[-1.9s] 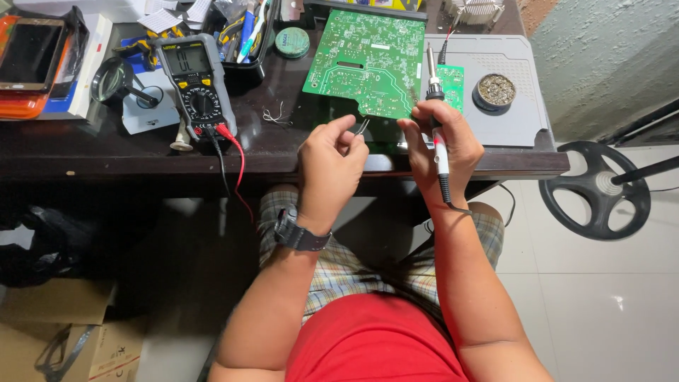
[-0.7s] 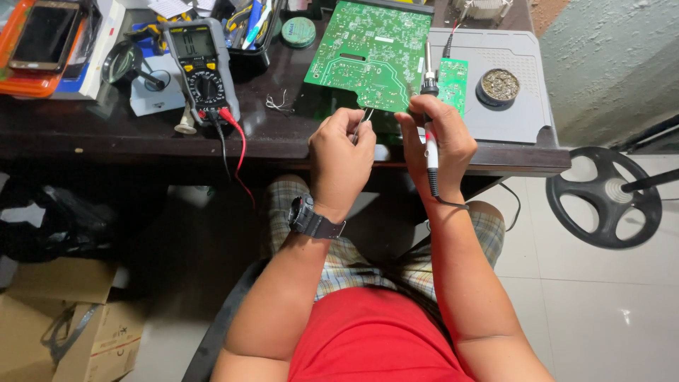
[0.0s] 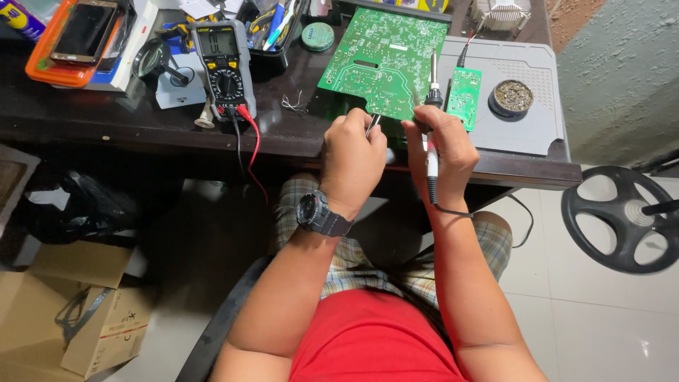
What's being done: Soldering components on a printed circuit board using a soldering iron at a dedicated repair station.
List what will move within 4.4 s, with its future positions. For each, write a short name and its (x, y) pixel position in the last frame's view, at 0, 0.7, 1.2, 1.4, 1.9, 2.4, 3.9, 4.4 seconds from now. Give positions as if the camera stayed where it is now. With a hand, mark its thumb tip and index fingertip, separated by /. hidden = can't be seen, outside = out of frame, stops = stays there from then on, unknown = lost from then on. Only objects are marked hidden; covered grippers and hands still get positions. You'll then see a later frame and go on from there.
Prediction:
white and black soldering iron: (433, 129) (433, 128) (433, 128) (434, 127) (434, 130) (481, 130) (554, 134) (464, 145)
metal tweezers: (372, 124) (362, 152) (365, 148) (369, 141) (374, 126) stops
left hand: (372, 129)/(368, 129) (372, 130)/(369, 124) (375, 123)/(362, 116) (375, 122)/(368, 114) (374, 124)/(371, 112) (373, 128)/(367, 114) (374, 130)/(372, 114) (371, 126)/(367, 111)
right hand: (406, 119)/(414, 112) (407, 118)/(415, 111) (405, 117)/(414, 112) (406, 118)/(415, 112) (409, 120)/(414, 112) (472, 125)/(477, 102) (534, 122)/(539, 115) (444, 137)/(450, 131)

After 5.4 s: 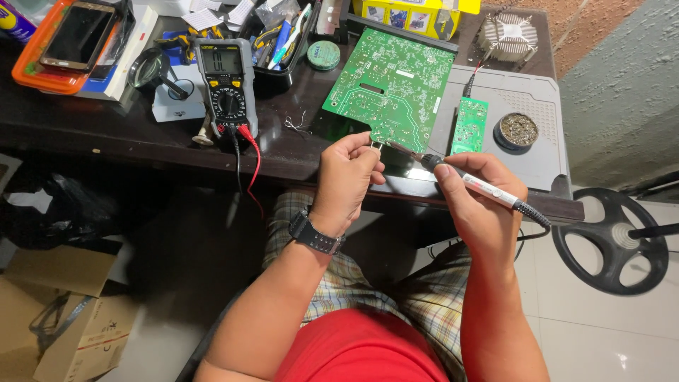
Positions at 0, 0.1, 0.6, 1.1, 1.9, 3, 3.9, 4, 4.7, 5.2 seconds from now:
white and black soldering iron: (463, 176) (463, 176) (455, 183) (444, 195) (443, 200) (449, 189) (449, 167) (447, 167) (448, 179) (468, 190)
metal tweezers: (376, 150) (376, 150) (377, 149) (377, 150) (376, 149) (372, 148) (362, 174) (363, 174) (372, 168) (372, 169)
right hand: (444, 164)/(452, 160) (443, 164)/(452, 161) (435, 170)/(445, 165) (424, 178)/(434, 171) (424, 185)/(426, 177) (434, 175)/(444, 169) (437, 155)/(444, 149) (439, 155)/(445, 147) (433, 160)/(439, 158) (456, 169)/(456, 173)

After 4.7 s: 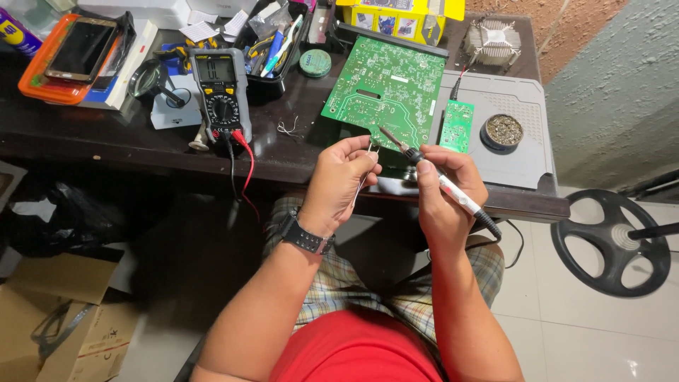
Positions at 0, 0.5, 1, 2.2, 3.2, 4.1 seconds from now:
white and black soldering iron: (437, 178) (457, 188) (458, 190) (456, 192) (460, 191) (457, 186)
right hand: (423, 160)/(429, 158) (445, 168)/(445, 172) (448, 170)/(445, 176) (445, 171)/(443, 179) (449, 170)/(448, 177) (447, 167)/(445, 173)

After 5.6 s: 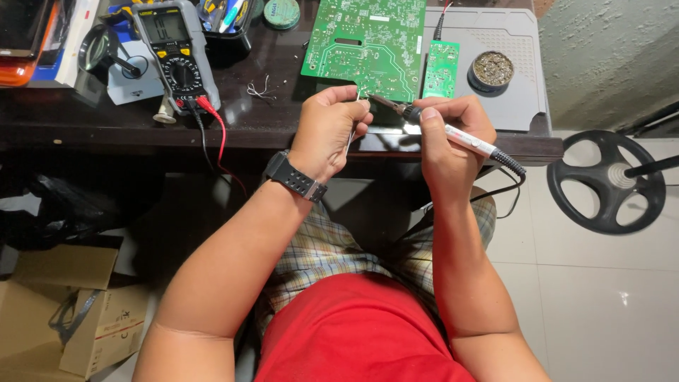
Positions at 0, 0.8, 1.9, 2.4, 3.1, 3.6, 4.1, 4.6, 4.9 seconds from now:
large green circuit board: (366, 40) (366, 40) (366, 40) (366, 40) (367, 17) outside outside outside outside
white and black soldering iron: (441, 127) (448, 124) (449, 123) (455, 122) (467, 73) (479, 27) (491, 30) (478, 33) (477, 31)
metal tweezers: (354, 124) (355, 120) (355, 119) (355, 118) (354, 93) (371, 64) stops
left hand: (367, 105)/(358, 92) (365, 105)/(358, 92) (365, 103)/(357, 89) (364, 102)/(357, 87) (371, 69)/(368, 49) (382, 37)/(378, 9) (386, 36)/(383, 7) (385, 41)/(383, 12) (382, 40)/(380, 11)
right hand: (430, 109)/(429, 117) (435, 107)/(435, 117) (437, 104)/(438, 114) (445, 105)/(446, 113) (471, 67)/(465, 51) (477, 16)/(475, 2) (490, 20)/outside (451, 14)/outside (441, 19)/outside

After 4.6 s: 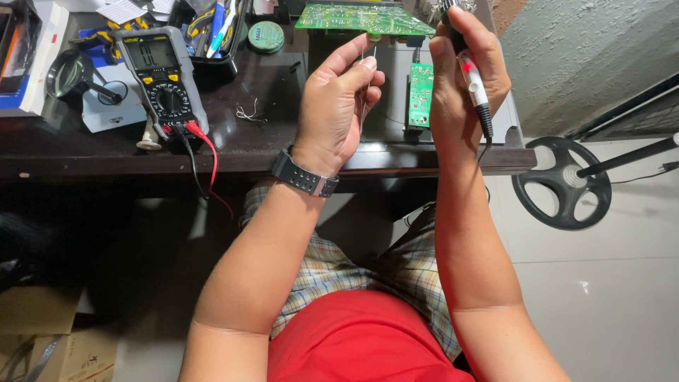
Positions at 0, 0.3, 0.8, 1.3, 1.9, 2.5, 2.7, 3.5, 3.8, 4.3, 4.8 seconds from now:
large green circuit board: (365, 20) (361, 20) (358, 19) (356, 21) (355, 22) (353, 22) (356, 21) outside outside (346, 45) (325, 86)
white and black soldering iron: (464, 57) (462, 55) (467, 50) (464, 54) (460, 57) (458, 55) (462, 56) (483, 5) outside outside outside
metal tweezers: (365, 87) (364, 87) (365, 98) (372, 101) (378, 117) (371, 116) hidden hidden hidden hidden hidden
left hand: (374, 63)/(369, 37) (372, 62)/(366, 36) (370, 66)/(363, 62) (381, 59)/(378, 51) (381, 61)/(373, 55) (375, 61)/(369, 56) (337, 60)/(333, 30) outside outside outside outside
right hand: (439, 40)/(455, 14) (428, 44)/(453, 12) (431, 30)/(457, 6) (431, 34)/(455, 10) (428, 38)/(451, 15) (426, 37)/(448, 14) (429, 37)/(452, 12) outside outside outside outside

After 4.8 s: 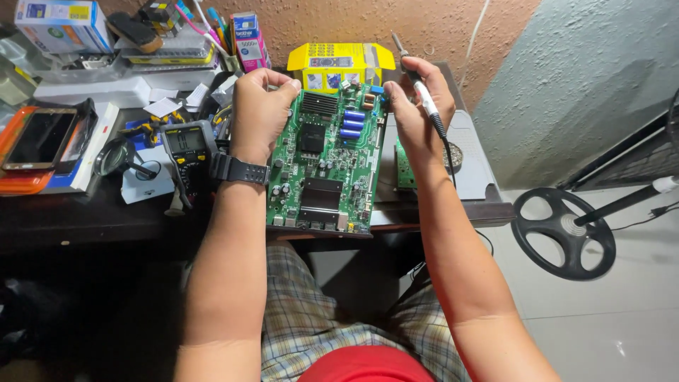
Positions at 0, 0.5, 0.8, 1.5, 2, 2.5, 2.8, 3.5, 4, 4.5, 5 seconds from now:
large green circuit board: (326, 157) (329, 159) (328, 160) (328, 160) (328, 158) (336, 97) (353, 71) (342, 141) (335, 184) (332, 191) (332, 191)
white and black soldering iron: (421, 89) (422, 87) (421, 87) (417, 89) (420, 86) (457, 32) (482, 35) (443, 133) (422, 222) (425, 245) (439, 249)
left hand: (297, 83)/(292, 87) (298, 86)/(295, 92) (299, 91)/(285, 77) (299, 88)/(285, 80) (297, 83)/(284, 73) (297, 12)/(282, 1) (309, 25)/(288, 4) (292, 144)/(286, 150) (304, 216)/(298, 221) (294, 257)/(292, 239) (350, 263)/(356, 245)
right hand: (388, 84)/(404, 60) (395, 84)/(406, 62) (390, 87)/(404, 64) (388, 92)/(402, 65) (389, 89)/(407, 60) (415, 32)/outside (441, 24)/outside (402, 127)/(433, 101) (393, 221)/(410, 205) (406, 235)/(408, 224) (423, 243)/(422, 228)

